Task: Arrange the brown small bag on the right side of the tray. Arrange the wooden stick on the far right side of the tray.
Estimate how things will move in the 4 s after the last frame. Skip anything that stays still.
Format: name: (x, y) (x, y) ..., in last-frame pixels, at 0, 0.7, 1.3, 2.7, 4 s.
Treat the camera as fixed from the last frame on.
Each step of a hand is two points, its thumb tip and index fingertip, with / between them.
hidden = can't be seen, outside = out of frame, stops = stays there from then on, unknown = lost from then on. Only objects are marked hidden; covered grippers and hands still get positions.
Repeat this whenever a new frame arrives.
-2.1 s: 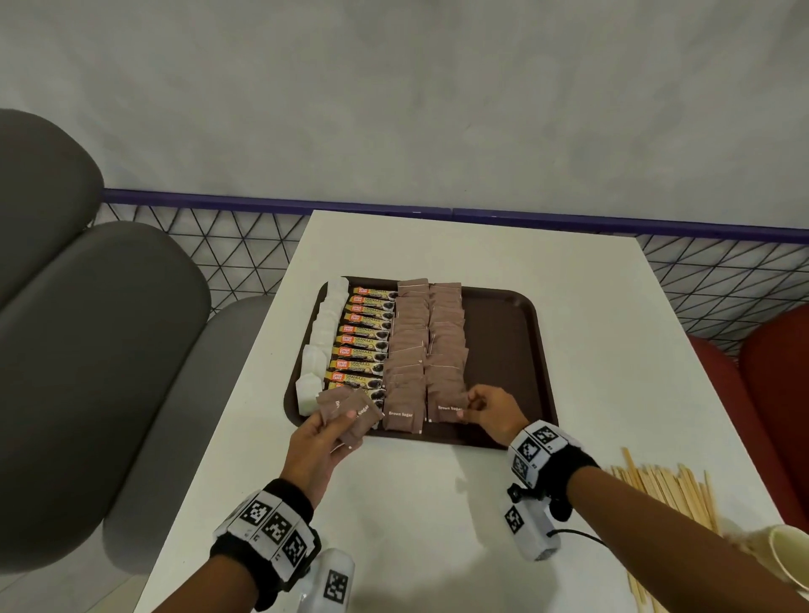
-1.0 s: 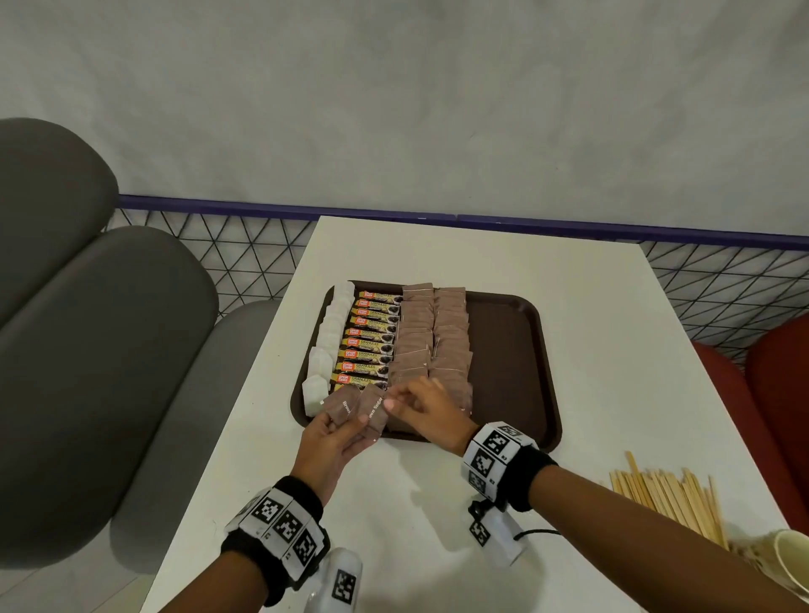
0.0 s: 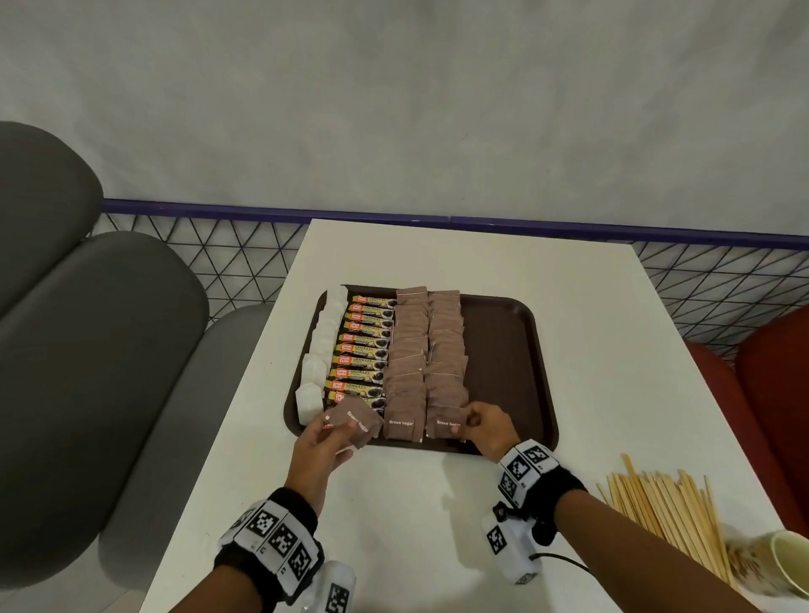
bundle of wooden stir sticks: (669, 522) (669, 522) (669, 522) (670, 519) (601, 528)
brown sugar packet: (355, 421) (375, 418) (440, 413) (452, 429) (452, 429)
left hand: (353, 419)/(352, 403) (366, 420)/(359, 419) (359, 418)/(361, 406) (515, 492)/(534, 490) (533, 532)/(544, 515)
right hand: (449, 430)/(458, 424) (423, 404)/(425, 390) (444, 410)/(449, 402) (610, 501)/(701, 498) (559, 532)/(615, 507)

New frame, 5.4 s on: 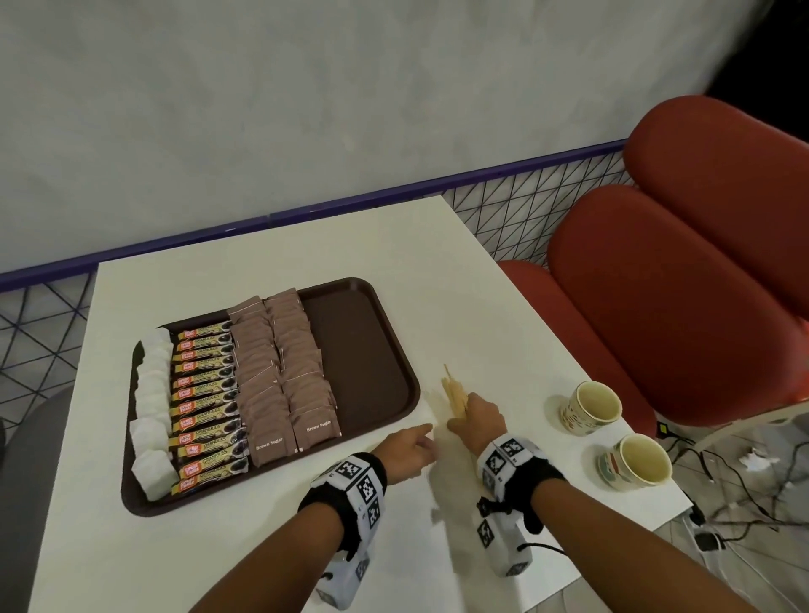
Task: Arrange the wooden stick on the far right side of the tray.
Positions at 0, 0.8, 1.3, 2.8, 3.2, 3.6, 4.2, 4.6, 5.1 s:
bundle of wooden stir sticks: (461, 415) (394, 411) (341, 409) (318, 397) (315, 406) (312, 404) (253, 334) (253, 348) (290, 369)
left hand: (436, 453)/(431, 424) (416, 423)/(415, 425) (365, 418)/(365, 417) (344, 400)/(347, 393) (342, 406)/(342, 398) (340, 394)/(338, 387) (287, 315)/(277, 316) (285, 345)/(276, 339) (323, 375)/(317, 357)
right hand: (450, 421)/(461, 419) (384, 375)/(380, 373) (418, 433)/(436, 412) (343, 357)/(338, 350) (277, 311)/(271, 336) (259, 327)/(256, 325) (316, 327)/(266, 346) (287, 304)/(276, 300) (258, 331)/(254, 308)

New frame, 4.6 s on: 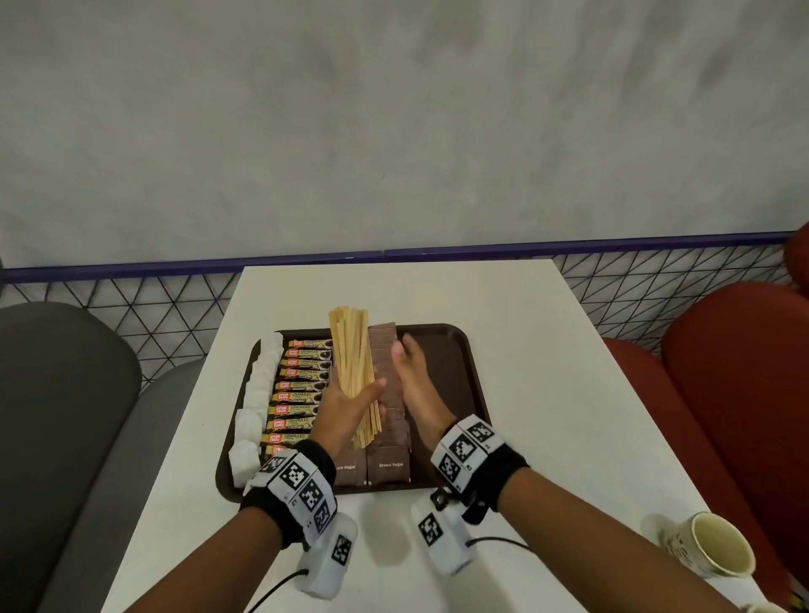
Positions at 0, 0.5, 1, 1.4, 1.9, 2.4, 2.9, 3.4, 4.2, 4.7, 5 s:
bundle of wooden stir sticks: (356, 375) (384, 404) (382, 416) (382, 411) (367, 382) (301, 430) (295, 463) (352, 444) (417, 419) (447, 406) (459, 405)
single wooden stir stick: hidden hidden hidden (383, 501) (414, 561) (377, 530) (367, 489) (368, 437) hidden hidden hidden
left hand: (385, 381)/(377, 371) (413, 419)/(410, 399) (417, 430)/(408, 420) (410, 410)/(409, 407) (389, 372)/(382, 365) (328, 419)/(327, 415) (321, 452)/(325, 443) (368, 429)/(371, 415) (437, 416)/(437, 416) (460, 403)/(450, 404) (469, 402)/(458, 406)
right hand: (398, 344)/(386, 337) (364, 361)/(367, 340) (381, 326)/(367, 339) (409, 317)/(390, 329) (402, 400)/(380, 407) (384, 535)/(387, 503) (392, 496)/(384, 494) (370, 414)/(365, 414) (442, 349)/(437, 348) (476, 380)/(467, 389) (478, 377)/(456, 391)

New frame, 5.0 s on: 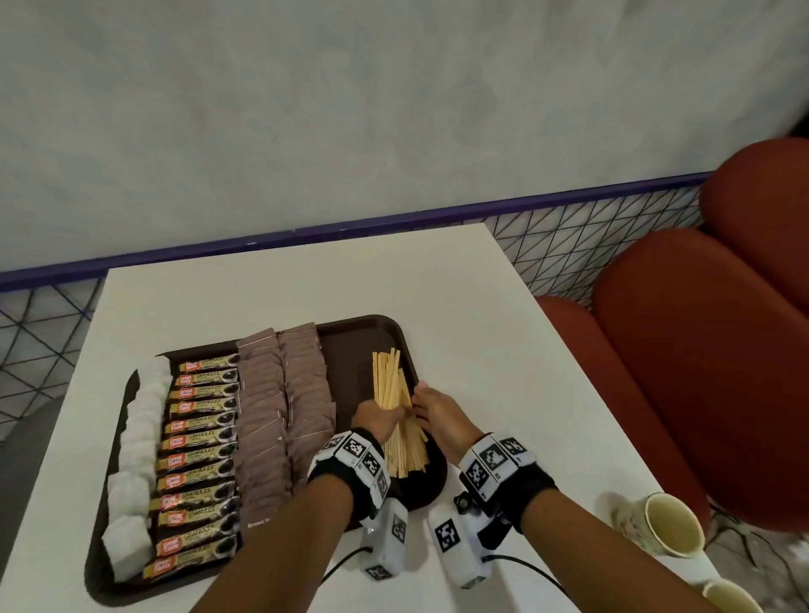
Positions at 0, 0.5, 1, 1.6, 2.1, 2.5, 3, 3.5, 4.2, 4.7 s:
bundle of wooden stir sticks: (398, 413) (395, 416) (393, 424) (390, 426) stops
left hand: (409, 407)/(397, 410) (393, 412)/(386, 410) (382, 416)/(378, 416) (365, 432)/(369, 431) (365, 425)/(355, 412) (329, 381)/(356, 360) (337, 387)/(355, 371) (339, 384)/(353, 370) (348, 379)/(367, 351) (354, 381)/(379, 352)
right hand: (415, 380)/(392, 398) (408, 383)/(394, 391) (399, 390)/(390, 395) (391, 392)/(388, 395) (382, 398)/(372, 407) (373, 502)/(359, 505) (353, 505)/(355, 491) (387, 505)/(386, 501) (383, 502)/(386, 495) (398, 501)/(398, 486)

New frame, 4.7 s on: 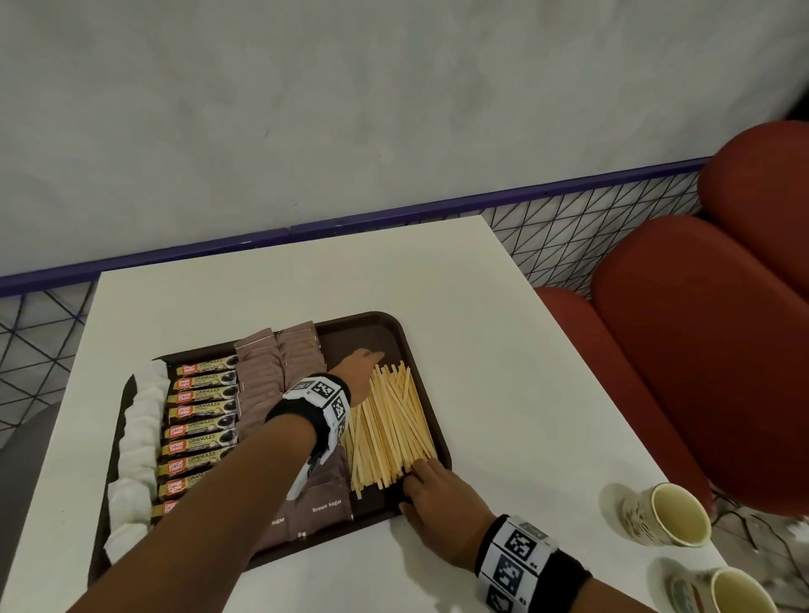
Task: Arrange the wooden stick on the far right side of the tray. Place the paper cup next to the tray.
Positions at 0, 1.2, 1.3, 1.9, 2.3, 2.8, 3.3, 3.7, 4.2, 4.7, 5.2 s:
bundle of wooden stir sticks: (388, 427) (388, 428) (389, 427) (388, 425) (386, 423) (313, 335) stops
patterned paper cup: (723, 593) (723, 593) (723, 593) (723, 593) (723, 593) hidden hidden hidden hidden hidden outside
left hand: (355, 379)/(379, 349) (369, 372)/(399, 351) (367, 375)/(394, 356) (342, 375)/(360, 362) (310, 361)/(325, 344) (102, 525)/(92, 487) (65, 508)/(80, 478) (71, 445)/(81, 427) (56, 413)/(57, 365) (497, 435)/(509, 378) (638, 530)/(650, 510)
right hand: (404, 500)/(402, 484) (402, 497)/(396, 488) (401, 496)/(393, 483) (379, 499)/(374, 489) (395, 475)/(371, 463) (431, 443)/(439, 413) (389, 405)/(389, 378) (364, 367)/(361, 349) (380, 372)/(391, 343) (614, 442)/(638, 400) (701, 608)/(707, 536)

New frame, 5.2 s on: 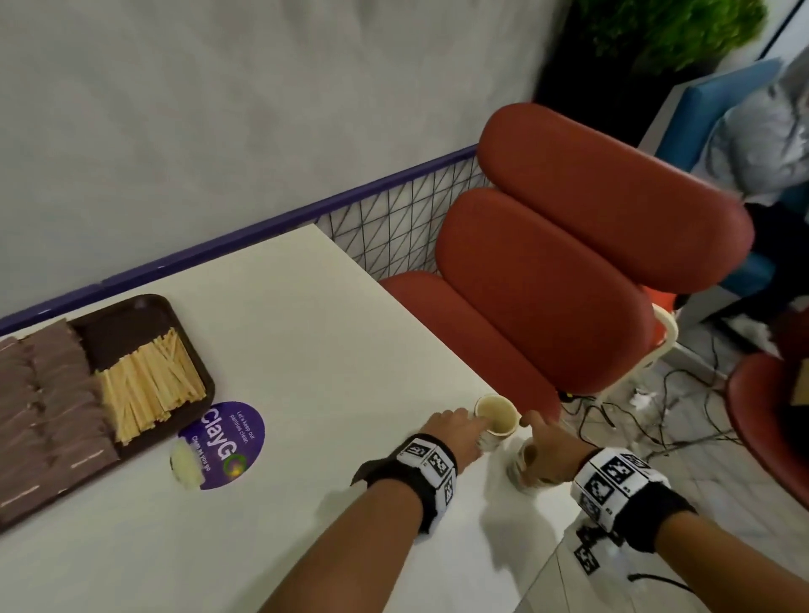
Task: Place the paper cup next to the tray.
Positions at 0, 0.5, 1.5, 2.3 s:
patterned paper cup: (494, 421) (349, 376) (212, 341) (206, 337)
patterned paper cup: (531, 465) (414, 371) (173, 292) (166, 293)
left hand: (471, 440)/(481, 421) (347, 386)/(337, 376) (243, 383)/(214, 348) (237, 358)/(211, 346)
right hand: (524, 478)/(522, 423) (422, 391)/(417, 355) (192, 315)/(183, 275) (188, 311)/(180, 275)

